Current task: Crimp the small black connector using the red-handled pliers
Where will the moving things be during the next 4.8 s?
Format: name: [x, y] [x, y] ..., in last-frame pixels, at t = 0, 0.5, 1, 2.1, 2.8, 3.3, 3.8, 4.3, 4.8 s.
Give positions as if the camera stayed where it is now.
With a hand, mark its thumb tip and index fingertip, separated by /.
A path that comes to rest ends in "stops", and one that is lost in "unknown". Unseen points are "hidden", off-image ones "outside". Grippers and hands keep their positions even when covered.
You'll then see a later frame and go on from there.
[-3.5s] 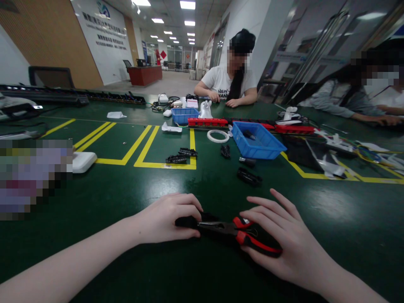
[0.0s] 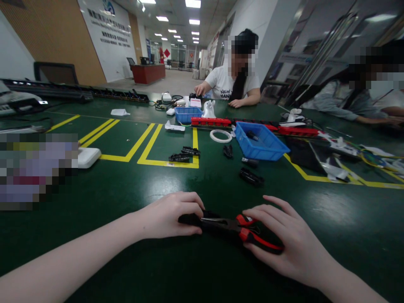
left hand: [197, 232]/[200, 221] [196, 230]/[200, 221] [198, 231]/[201, 221] [198, 233]/[202, 222] [200, 230]/[210, 205] [201, 235]/[202, 214] stops

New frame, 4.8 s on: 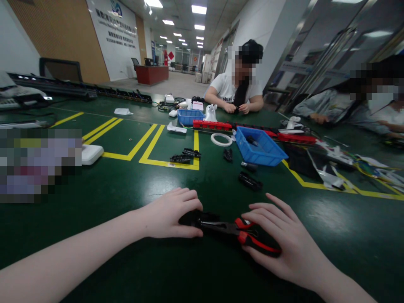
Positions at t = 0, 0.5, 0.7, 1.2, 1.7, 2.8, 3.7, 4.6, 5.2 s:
left hand: [201, 233]/[201, 215] [204, 234]/[198, 218] [203, 235]/[197, 220] [202, 232]/[195, 220] [204, 226]/[194, 218] [205, 231]/[194, 219] [204, 241]/[192, 222] [203, 239]/[193, 221] [201, 236]/[194, 221]

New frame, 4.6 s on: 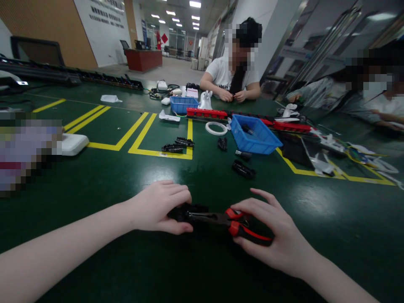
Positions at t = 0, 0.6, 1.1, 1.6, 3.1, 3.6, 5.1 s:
red-and-black needle-nose pliers: [233, 223] [234, 220] [230, 220] [231, 221] [229, 221] [233, 220] [236, 212]
left hand: [194, 226]/[185, 210] [193, 223]/[186, 209] [194, 223]/[186, 209] [194, 222]/[188, 208] [192, 223]/[189, 207] [192, 220]/[188, 207] [192, 217]/[194, 206]
right hand: [237, 232]/[232, 211] [238, 229]/[233, 207] [236, 229]/[231, 209] [238, 232]/[230, 212] [238, 231]/[230, 208] [241, 230]/[234, 208] [243, 220]/[237, 199]

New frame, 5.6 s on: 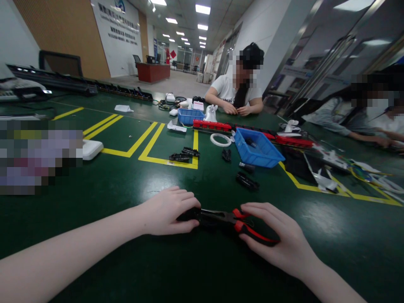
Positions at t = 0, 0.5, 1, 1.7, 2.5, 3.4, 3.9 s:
red-and-black needle-nose pliers: [239, 221] [239, 225] [237, 226] [234, 225] stops
right hand: [245, 229]/[240, 209] [245, 232]/[238, 212] [243, 234]/[237, 214] [240, 234]/[235, 211] stops

